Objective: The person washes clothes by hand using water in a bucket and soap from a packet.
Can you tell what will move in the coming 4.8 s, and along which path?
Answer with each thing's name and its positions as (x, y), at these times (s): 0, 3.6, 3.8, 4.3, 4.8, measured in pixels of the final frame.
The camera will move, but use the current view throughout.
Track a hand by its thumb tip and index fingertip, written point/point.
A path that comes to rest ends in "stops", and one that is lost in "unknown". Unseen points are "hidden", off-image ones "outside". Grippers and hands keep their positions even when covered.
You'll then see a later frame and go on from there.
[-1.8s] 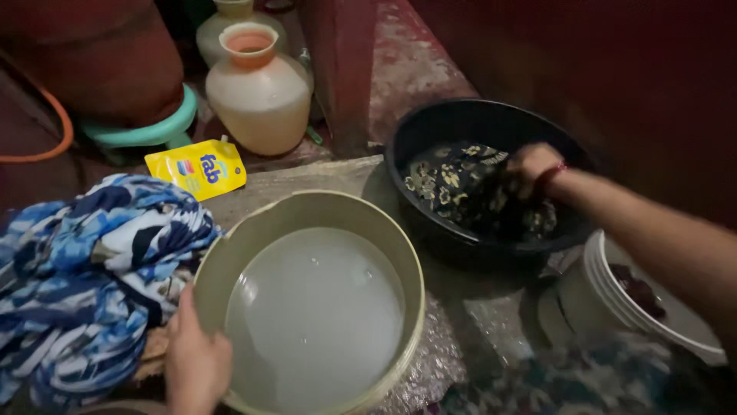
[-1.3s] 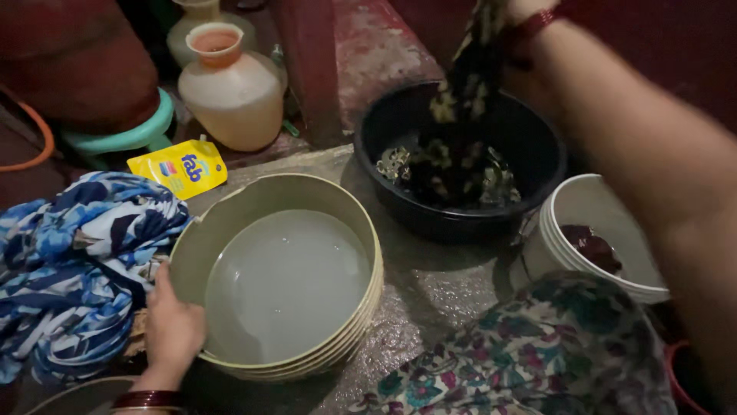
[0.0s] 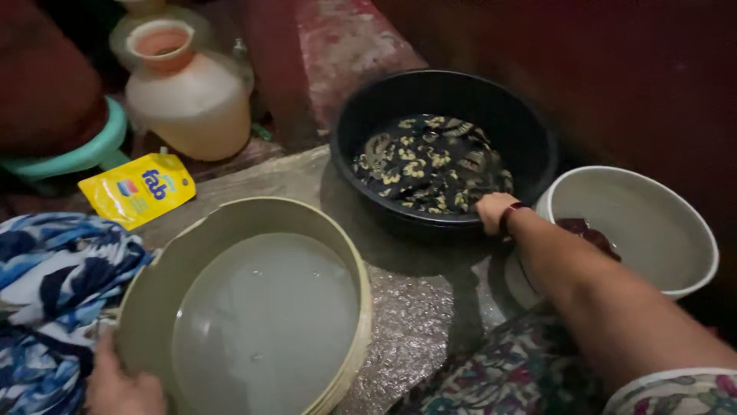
black and yellow floral cloth: (432, 167) hidden (425, 192) (411, 174) (442, 186)
left hand: (152, 356)/(106, 330) (431, 84)/(375, 59) (413, 98)/(399, 112) (336, 116)/(338, 108) (433, 131)/(457, 157)

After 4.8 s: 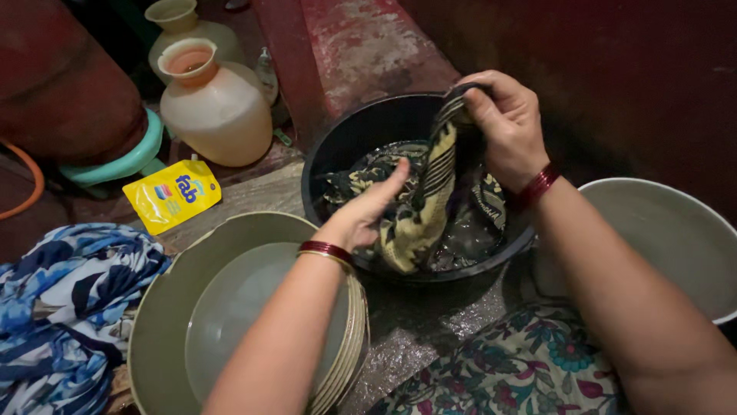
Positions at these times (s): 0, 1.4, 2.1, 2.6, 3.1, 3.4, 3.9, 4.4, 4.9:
black and yellow floral cloth: (424, 202) (403, 206) (384, 176) (395, 156) (408, 197) (411, 197) (392, 195) (416, 203) (396, 206)
left hand: (401, 157)/(432, 178) (386, 178)/(379, 163) (303, 115)/(286, 117) (228, 34)/(201, 33) (427, 188)/(404, 139) (379, 145)/(364, 131) (349, 138)/(332, 127) (389, 168)/(372, 151) (326, 169)/(311, 168)
right hand: (468, 95)/(458, 94) (422, 239)/(403, 214) (512, 112)/(493, 87) (487, 81)/(484, 51) (426, 167)/(418, 150) (419, 184)/(409, 133) (407, 227)/(432, 226) (410, 252)/(420, 211) (451, 205)/(447, 197)

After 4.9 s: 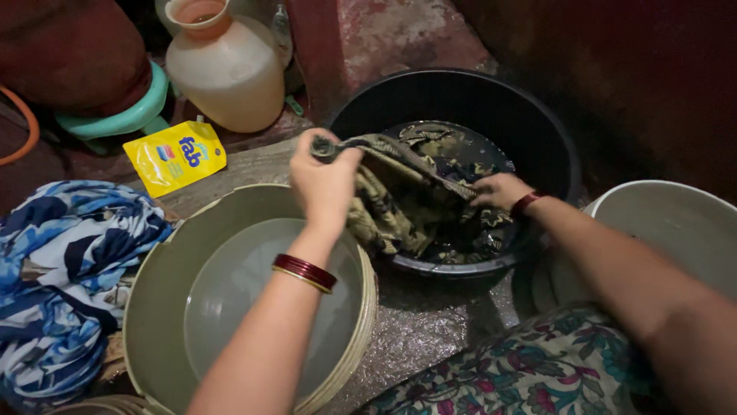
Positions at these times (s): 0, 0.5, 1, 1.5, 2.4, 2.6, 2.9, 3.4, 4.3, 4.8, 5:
black and yellow floral cloth: (420, 196) (442, 170) (513, 115) (436, 176) (416, 178) (413, 165) (427, 177) (423, 181) (426, 176) (435, 170) (426, 174)
left hand: (353, 149)/(337, 146) (354, 144)/(335, 144) outside (390, 103)/(376, 86) (385, 177)/(385, 132) (386, 177)/(386, 137) (383, 194)/(388, 191) (384, 200)/(390, 189) (379, 192)/(386, 180) (379, 204)/(386, 197) (365, 191)/(368, 184)
right hand: (476, 199)/(471, 190) (588, 74)/(587, 73) unknown

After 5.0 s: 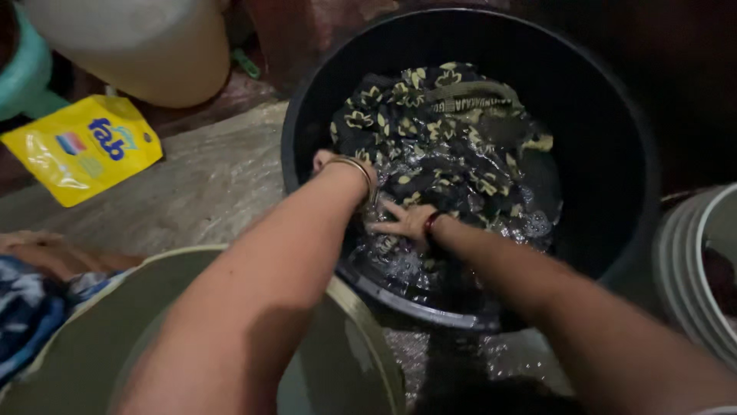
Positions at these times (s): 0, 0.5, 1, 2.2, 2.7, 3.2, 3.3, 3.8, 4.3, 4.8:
black and yellow floral cloth: (438, 161) (476, 141) (483, 138) (444, 161) (561, 89) (594, 127) (529, 191) (511, 221) hidden (512, 286)
left hand: (357, 198)/(359, 184) outside (433, 52)/(409, 16) (396, 204)/(396, 191) outside outside (433, 116)/(403, 103) (458, 152)/(433, 146) unknown

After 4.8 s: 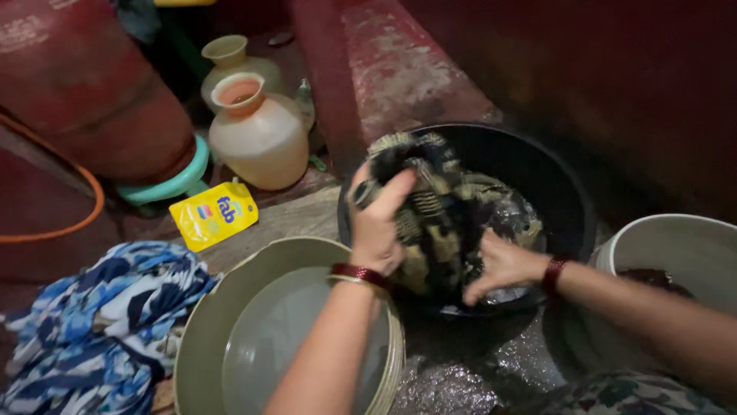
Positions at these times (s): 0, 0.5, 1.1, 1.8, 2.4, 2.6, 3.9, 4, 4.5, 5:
black and yellow floral cloth: (432, 213) (242, 127) (351, 266) (396, 241) (382, 242) (360, 263) (374, 223) (354, 216) (313, 306) (351, 267)
left hand: (411, 174)/(406, 151) outside (264, 348)/(239, 323) (326, 387)/(324, 365) (317, 349)/(304, 320) (336, 356)/(306, 289) (316, 273)/(282, 232) (299, 278)/(255, 237) (273, 360)/(280, 314) (279, 356)/(292, 317)
right hand: (471, 297)/(449, 224) (306, 174)/(304, 116) (327, 331)/(267, 351) (357, 328)/(353, 322) (316, 328)/(298, 315) (347, 222)/(311, 215) (414, 158)/(415, 154) (400, 134)/(402, 125) (259, 324)/(224, 296) (348, 336)/(291, 335)

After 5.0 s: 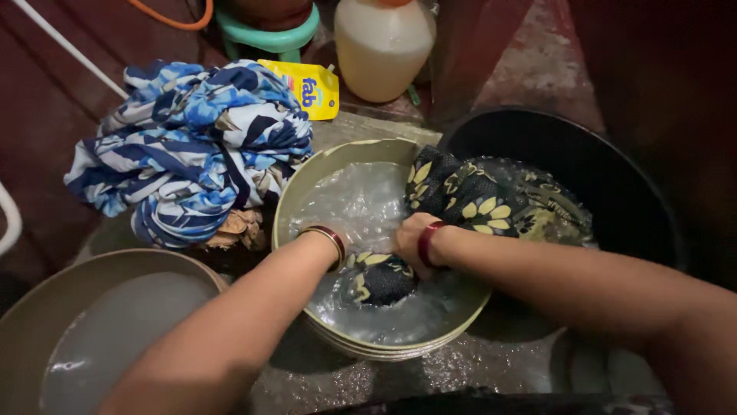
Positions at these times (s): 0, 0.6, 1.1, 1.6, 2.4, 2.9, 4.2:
black and yellow floral cloth: (455, 213) (477, 214) (489, 225) (467, 227) (625, 140) (432, 235) (475, 223)
left hand: (340, 257)/(363, 228) (346, 252)/(359, 231) (444, 272)/(419, 178) (469, 245)/(446, 160) (505, 209)/(515, 138) (354, 268)/(365, 224) (348, 266)/(346, 264)
right hand: (426, 273)/(367, 244) (410, 270)/(376, 243) (525, 206)/(505, 146) (454, 218)/(448, 210) (732, 92)/outside (478, 182)/(477, 156) (405, 292)/(382, 278)

